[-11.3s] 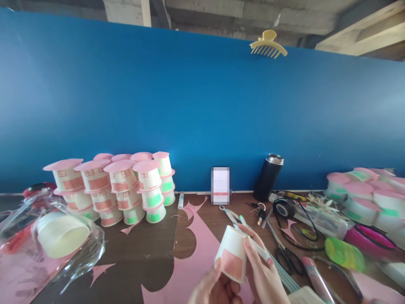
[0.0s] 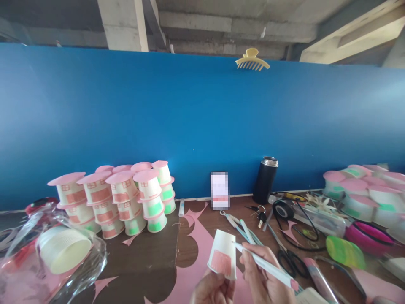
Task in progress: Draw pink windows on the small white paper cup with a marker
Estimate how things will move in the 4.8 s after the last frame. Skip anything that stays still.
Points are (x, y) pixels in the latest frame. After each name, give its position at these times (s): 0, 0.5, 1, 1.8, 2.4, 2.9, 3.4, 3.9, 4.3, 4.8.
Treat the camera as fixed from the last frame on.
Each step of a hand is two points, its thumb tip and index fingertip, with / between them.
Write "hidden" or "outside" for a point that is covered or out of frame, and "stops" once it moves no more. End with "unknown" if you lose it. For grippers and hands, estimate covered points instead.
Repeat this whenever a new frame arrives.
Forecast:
right hand: (246, 259)/(243, 250) (245, 258)/(244, 249) (246, 259)/(243, 249) (246, 257)/(243, 250) (246, 257)/(242, 251) (245, 258)/(241, 253) (244, 259)/(241, 255) (244, 259)/(240, 256) stops

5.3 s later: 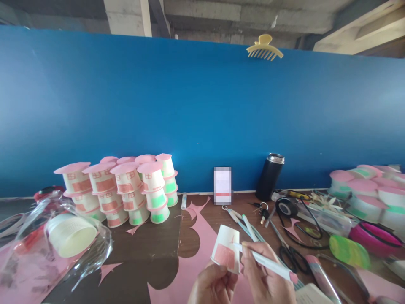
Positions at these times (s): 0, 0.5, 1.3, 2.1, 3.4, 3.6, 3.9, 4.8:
left hand: (225, 264)/(221, 261) (225, 261)/(221, 259) (226, 265)/(219, 267) (226, 265)/(220, 264) (224, 265)/(218, 266) (224, 265)/(216, 266) stops

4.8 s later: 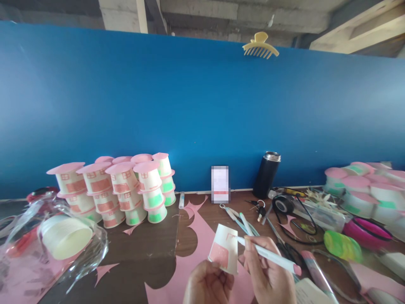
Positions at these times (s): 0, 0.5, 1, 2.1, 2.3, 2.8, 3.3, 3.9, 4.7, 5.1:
white paper cup with pink drawing: (224, 247) (223, 248) (223, 248) (222, 247) (222, 248) (222, 248) (224, 248) (233, 248) (224, 247) (225, 249)
white marker with pink end: (267, 254) (266, 254) (265, 255) (263, 258) (263, 258) (263, 258) (274, 254) (256, 239) (266, 266) (262, 260)
left hand: (221, 263)/(212, 265) (221, 263)/(212, 265) (219, 263)/(212, 263) (219, 264)/(211, 264) (218, 264)/(211, 263) (218, 264)/(210, 265) (219, 264)/(212, 263) (232, 266)/(230, 255) (231, 259)/(228, 269) (231, 260)/(232, 271)
right hand: (247, 247)/(245, 244) (247, 247)/(245, 246) (246, 248)/(244, 246) (244, 250)/(241, 249) (244, 252)/(241, 250) (244, 251)/(241, 250) (259, 235)/(257, 223) (246, 232)/(240, 227) (245, 250)/(245, 245) (243, 250)/(242, 251)

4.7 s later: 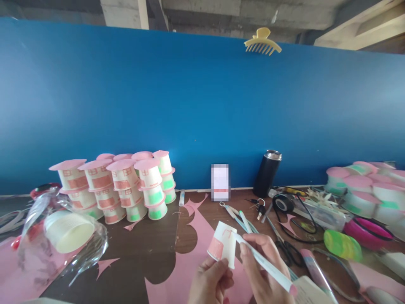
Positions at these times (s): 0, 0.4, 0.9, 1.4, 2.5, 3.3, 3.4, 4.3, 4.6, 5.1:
white marker with pink end: (265, 263) (260, 257) (257, 258) (257, 257) (257, 255) (265, 253) stops
right hand: (244, 247)/(244, 242) (242, 247)/(241, 247) (240, 249)/(239, 251) (239, 248)/(239, 252) (239, 247)/(239, 251) (245, 246)/(245, 245) (245, 245)/(245, 244) (244, 244)/(244, 246) (243, 246)/(244, 247) (243, 246)/(243, 249)

